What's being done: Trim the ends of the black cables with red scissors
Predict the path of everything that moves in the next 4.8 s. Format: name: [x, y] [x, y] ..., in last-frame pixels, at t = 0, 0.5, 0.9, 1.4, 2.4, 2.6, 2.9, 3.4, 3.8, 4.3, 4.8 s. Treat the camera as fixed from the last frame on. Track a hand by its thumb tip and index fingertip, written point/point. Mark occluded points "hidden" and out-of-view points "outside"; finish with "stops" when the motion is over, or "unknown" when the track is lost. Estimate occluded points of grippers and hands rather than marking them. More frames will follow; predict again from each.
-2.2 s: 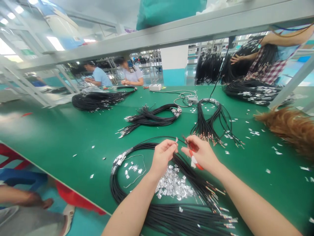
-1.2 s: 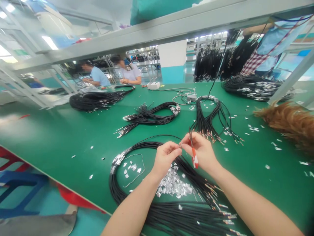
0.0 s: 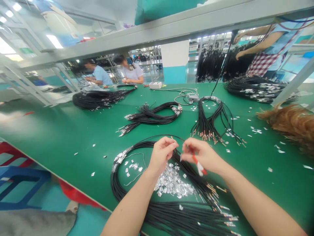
red scissors: [197, 163] [188, 162] [189, 160] [193, 162] [195, 159] [183, 162] [199, 150] [198, 157] [193, 155] [196, 153] [190, 153]
left hand: [178, 145]/[175, 146] [178, 145]/[177, 142] [178, 144]/[179, 147] [171, 139]/[172, 144] [186, 151]/[184, 152] [190, 157]/[185, 157] [185, 150]/[186, 151] [188, 152]/[187, 156] [185, 149]/[183, 150] [186, 150]/[185, 151] [175, 141]/[175, 142]
right hand: [183, 154]/[186, 151] [179, 154]/[182, 154] [180, 151]/[184, 151] [180, 157]/[186, 165] [185, 158]/[184, 146] [183, 156]/[176, 152] [188, 143]/[192, 138] [186, 149]/[189, 144] [184, 146]/[186, 144] [185, 144]/[190, 142] [182, 151]/[186, 146]

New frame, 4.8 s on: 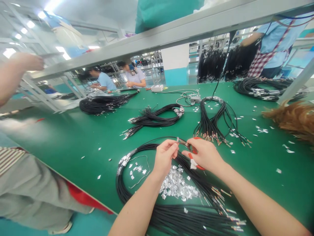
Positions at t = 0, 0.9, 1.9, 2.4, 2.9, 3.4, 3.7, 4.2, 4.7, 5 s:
red scissors: [192, 155] [197, 157] [195, 157] [190, 162] [188, 161] [200, 161] [202, 162] [201, 163] [216, 146] [233, 163]
left hand: [177, 143]/[177, 144] [187, 150]/[185, 150] [189, 154]/[185, 154] [183, 149]/[181, 149] [180, 147]/[180, 147] [177, 144]/[177, 147] [175, 145]/[174, 148] [177, 149]/[175, 154] [199, 175]/[191, 142] [197, 162]/[196, 161]
right hand: [185, 152]/[188, 148] [188, 148]/[188, 146] [189, 149]/[188, 149] [184, 153]/[185, 153] [183, 153]/[187, 155] [184, 156]/[184, 154] [187, 161]/[186, 162] [187, 164]/[188, 167] [200, 145]/[202, 147] [218, 151]/[221, 152]

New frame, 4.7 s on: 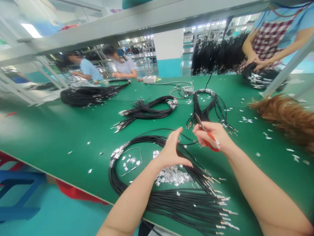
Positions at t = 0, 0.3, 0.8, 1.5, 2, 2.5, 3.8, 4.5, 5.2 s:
red scissors: [208, 134] [222, 148] [256, 176] [254, 170] [253, 167] [254, 165] [253, 167] [256, 165] [197, 139]
bunch of black cables: hidden hidden hidden hidden hidden hidden [180, 151] [181, 144] [166, 133]
left hand: [191, 162]/[185, 132] [189, 150]/[189, 150] [183, 154]/[186, 154] [185, 130]/[185, 128] [191, 169]/[191, 166] [191, 129]/[187, 130] [195, 173]/[199, 165] [202, 160]/[200, 152] [187, 141]/[183, 140]
right hand: [193, 134]/[195, 136] [209, 139]/[212, 140] [241, 165]/[242, 165] [239, 161]/[240, 163] [238, 157]/[240, 161] [240, 157]/[242, 161] [239, 157]/[240, 161] [242, 155]/[244, 160] [186, 132]/[191, 129]

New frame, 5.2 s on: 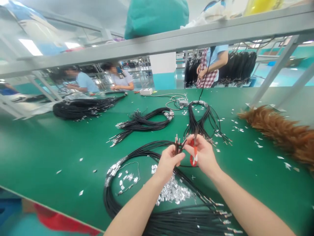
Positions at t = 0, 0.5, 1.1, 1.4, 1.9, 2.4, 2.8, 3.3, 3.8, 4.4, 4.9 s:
red scissors: [195, 152] [190, 151] [189, 151] [190, 155] [188, 159] [189, 162] [190, 154] [189, 156] [186, 158] [183, 162] [180, 166]
bunch of black cables: [164, 147] [162, 150] [163, 150] [163, 151] [159, 150] [157, 150] [162, 154] [161, 153] [164, 154] [157, 153] [157, 155]
left hand: [185, 154]/[181, 153] [184, 155]/[181, 156] [180, 154]/[179, 155] [180, 155]/[180, 158] [175, 151]/[175, 153] [173, 150]/[172, 153] [179, 154]/[177, 155] [179, 157]/[177, 160] [181, 156]/[177, 158] [174, 153]/[172, 152] [172, 150]/[172, 151]
right hand: [184, 145]/[188, 142] [180, 148]/[185, 144] [179, 148]/[182, 144] [179, 150]/[184, 147] [178, 152]/[183, 151] [178, 159]/[182, 156] [179, 150]/[181, 148] [178, 151]/[183, 149] [180, 152]/[181, 151] [174, 159]/[181, 157] [175, 159]/[180, 159]

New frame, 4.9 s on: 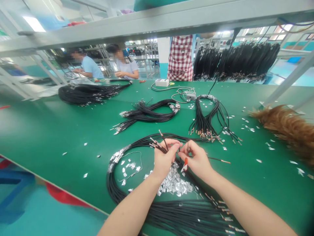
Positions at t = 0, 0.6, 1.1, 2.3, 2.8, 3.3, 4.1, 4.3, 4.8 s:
red scissors: [186, 161] [187, 160] [204, 168] [205, 146] [195, 150] [197, 149] [191, 157] [192, 158] [191, 161]
bunch of black cables: [162, 147] [163, 148] [158, 145] [174, 151] [167, 149] [169, 153] [156, 146] stops
left hand: [178, 144]/[179, 144] [179, 144]/[180, 147] [175, 143]/[176, 148] [195, 157]/[190, 155] [186, 156]/[183, 159] [187, 156]/[181, 155] [173, 145]/[175, 150] [173, 146]/[174, 151] [175, 149]/[174, 156]
right hand: [181, 153]/[187, 154] [182, 152]/[188, 154] [187, 161]/[187, 167] [192, 147]/[196, 142] [184, 155]/[188, 147] [185, 148]/[190, 142] [180, 157]/[184, 150] [180, 157]/[184, 149] [178, 160]/[183, 153]

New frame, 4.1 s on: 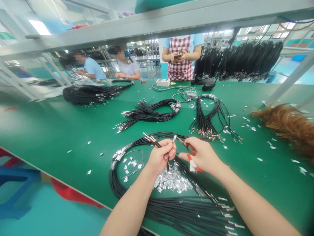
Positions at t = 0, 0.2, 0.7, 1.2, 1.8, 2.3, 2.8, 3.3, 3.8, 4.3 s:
red scissors: [191, 155] [192, 156] [191, 158] [201, 151] [194, 151] [195, 156] [194, 155] [193, 158] [195, 153] [193, 163]
bunch of black cables: [157, 144] [157, 144] [157, 144] [159, 145] [164, 148] [166, 148] [160, 144] [158, 144] stops
left hand: [173, 143]/[175, 148] [173, 144]/[174, 149] [175, 146]/[174, 153] [176, 148]/[177, 152] [183, 155]/[181, 161] [185, 151]/[182, 152] [179, 146]/[176, 148] [177, 144]/[180, 142] [177, 146]/[177, 148] [173, 140]/[173, 142]
right hand: [180, 155]/[185, 148] [181, 154]/[184, 147] [179, 157]/[183, 151] [184, 147]/[187, 145] [180, 148]/[185, 145] [184, 146]/[186, 144] [178, 150]/[183, 148] [176, 154]/[182, 154] [179, 149]/[186, 149] [177, 157]/[185, 167]

